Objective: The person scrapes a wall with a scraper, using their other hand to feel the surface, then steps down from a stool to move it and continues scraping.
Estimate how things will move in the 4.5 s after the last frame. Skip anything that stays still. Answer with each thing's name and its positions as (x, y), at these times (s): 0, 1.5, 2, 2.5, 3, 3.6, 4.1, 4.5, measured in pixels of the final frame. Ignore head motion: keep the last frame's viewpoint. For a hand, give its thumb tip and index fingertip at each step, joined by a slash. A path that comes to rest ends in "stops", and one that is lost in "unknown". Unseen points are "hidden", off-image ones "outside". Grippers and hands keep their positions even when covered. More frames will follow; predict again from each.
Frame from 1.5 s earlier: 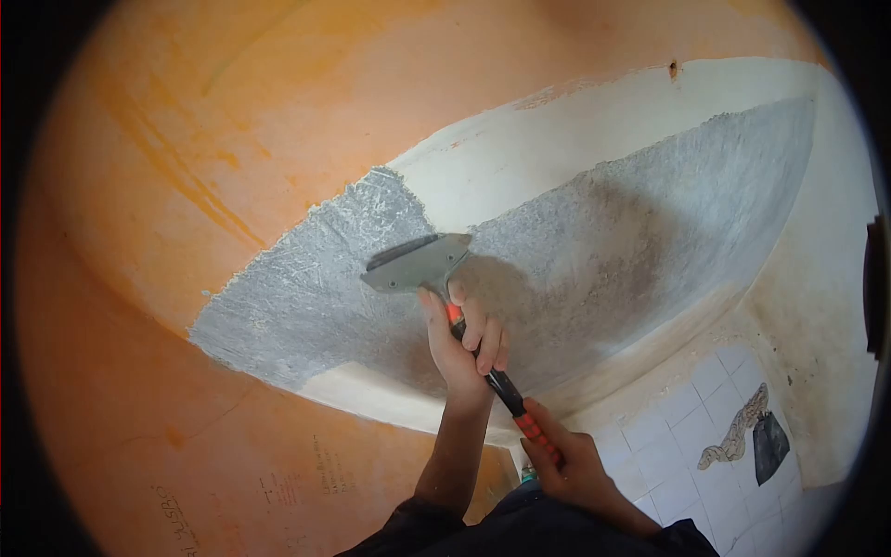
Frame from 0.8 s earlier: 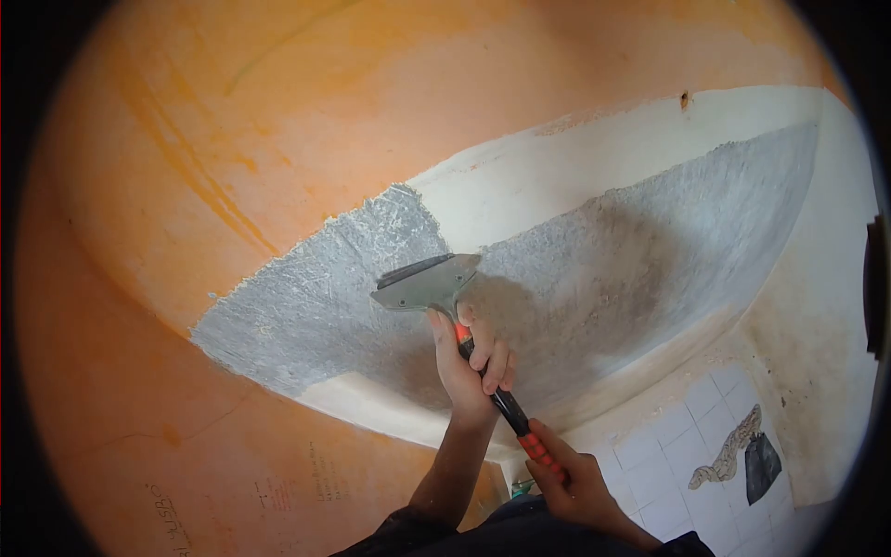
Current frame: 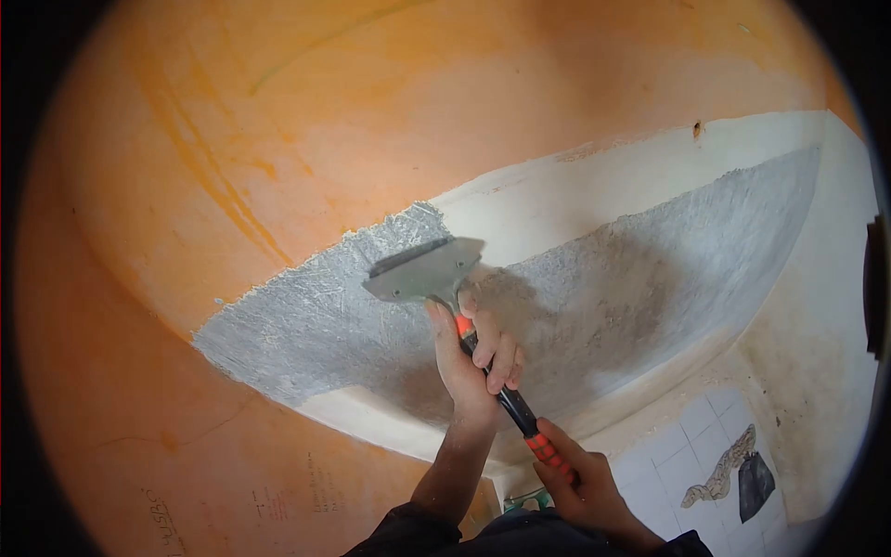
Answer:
metal scraper with black and orange handle: (441, 290) (437, 279) (425, 264) (421, 260) (439, 319) (452, 415) (483, 456) (476, 465)
left hand: (424, 312)/(474, 310) (417, 297)/(468, 288) (407, 285)/(459, 275) (400, 284)/(454, 280) (434, 331)/(467, 332) (473, 411)/(478, 413) (497, 449)/(497, 439) (485, 466)/(482, 464)
right hand: (540, 475)/(542, 426) (545, 461)/(546, 412) (545, 460)/(543, 411) (540, 452)/(539, 402) (499, 449)/(503, 411) (496, 441)/(490, 409) (529, 444)/(527, 425) (517, 471)/(513, 456)

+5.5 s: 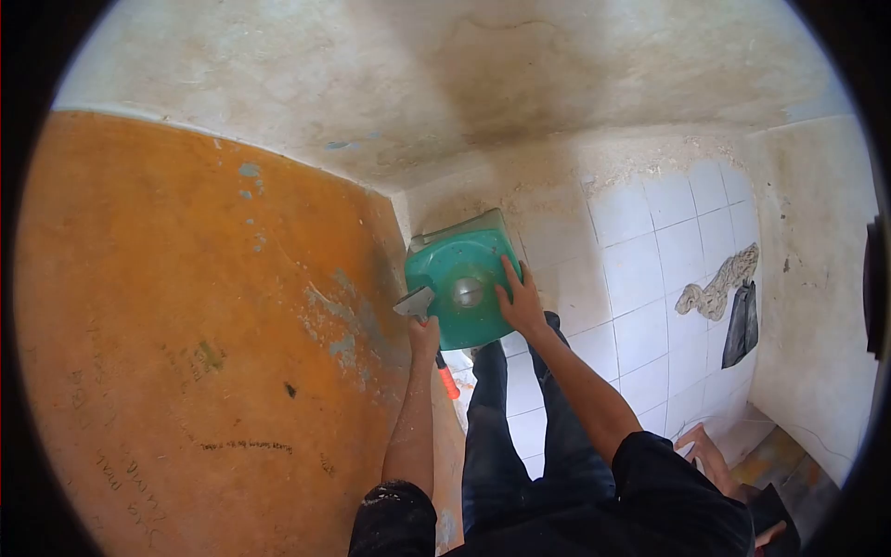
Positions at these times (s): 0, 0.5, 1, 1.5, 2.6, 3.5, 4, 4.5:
metal scraper with black and orange handle: (419, 312) (453, 306) (495, 296) (502, 297) hidden hidden hidden hidden
green plastic stool: (464, 285) (504, 273) (551, 262) (566, 258) hidden hidden hidden hidden
left hand: (432, 319)/(423, 309) (466, 307)/(460, 305) (507, 301)/(502, 288) (515, 297)/(513, 282) unknown
right hand: (501, 287)/(507, 256) (535, 275)/(546, 239) (575, 271)/(589, 235) (583, 274)/(598, 234) unknown

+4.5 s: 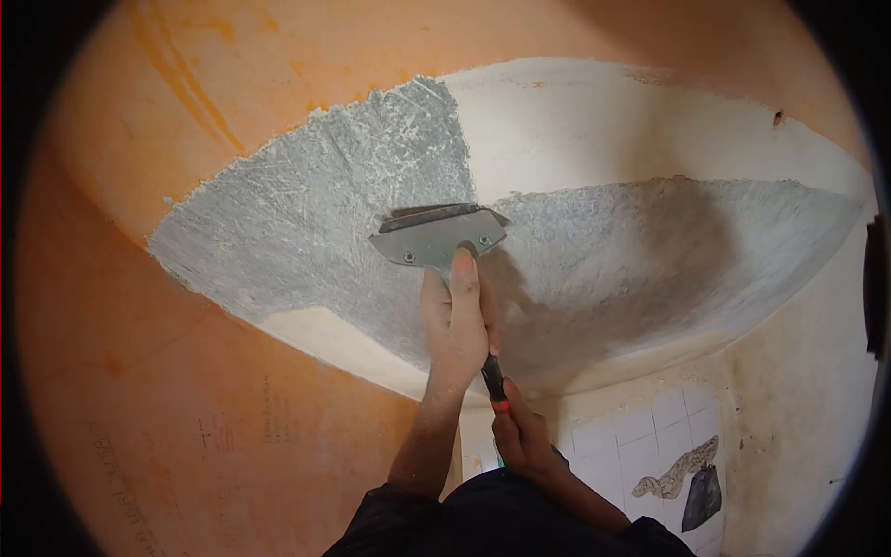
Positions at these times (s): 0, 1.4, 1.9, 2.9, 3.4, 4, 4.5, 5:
metal scraper with black and orange handle: (444, 255) (448, 262) (448, 254) (434, 216) (425, 197) (408, 162) (407, 158) (414, 164)
left hand: (459, 249)/(481, 253) (464, 256)/(490, 266) (463, 247)/(486, 266) (454, 220)/(484, 241) (447, 191)/(486, 202) (430, 157)/(458, 204) (428, 143)/(474, 177) (435, 150)/(482, 170)
right hand: (499, 416)/(502, 377) (524, 428)/(524, 387) (525, 437)/(526, 391) (525, 435)/(524, 383) (532, 443)/(530, 379) (542, 443)/(535, 367) (540, 441)/(531, 366) (536, 447)/(531, 373)

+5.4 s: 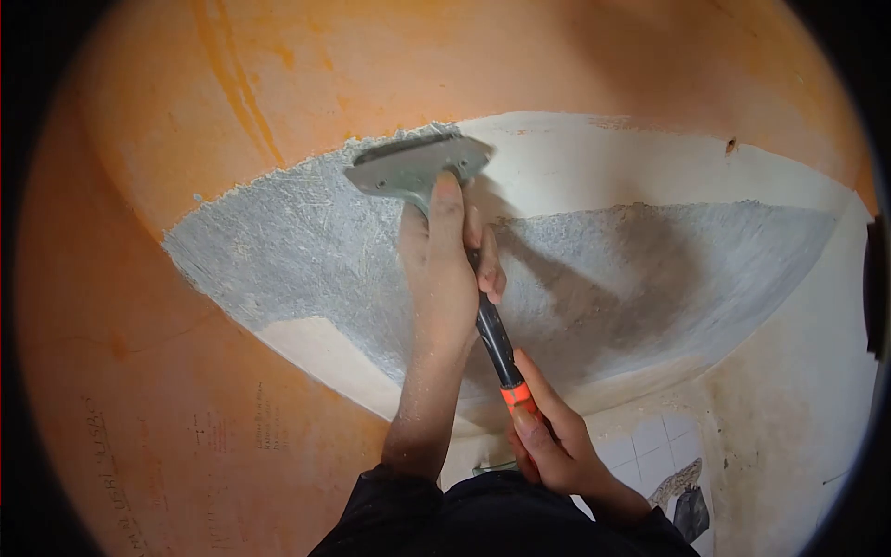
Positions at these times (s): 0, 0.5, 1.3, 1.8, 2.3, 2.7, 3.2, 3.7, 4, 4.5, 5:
metal scraper with black and orange handle: (426, 187) (448, 267) (516, 268) (516, 266) (517, 270) (519, 263) (503, 271) (454, 271) (453, 274) (452, 265) (447, 251)
left hand: (442, 173)/(470, 202) (474, 270)/(473, 280) (521, 301)/(535, 310) (517, 297)/(535, 305) (516, 301)/(535, 323) (516, 300)/(537, 322) (501, 301)/(525, 323) (449, 289)/(486, 312) (450, 288)/(486, 307) (444, 282)/(486, 296) (436, 270)/(481, 270)
right hand: (520, 421)/(512, 358) (509, 443)/(510, 400) (531, 406)/(507, 426) (523, 406)/(505, 427) (521, 413)/(507, 432) (524, 410)/(511, 430) (534, 415)/(519, 420) (497, 444)/(502, 400) (500, 441)/(504, 397) (504, 443)/(509, 395) (508, 449)/(509, 398)

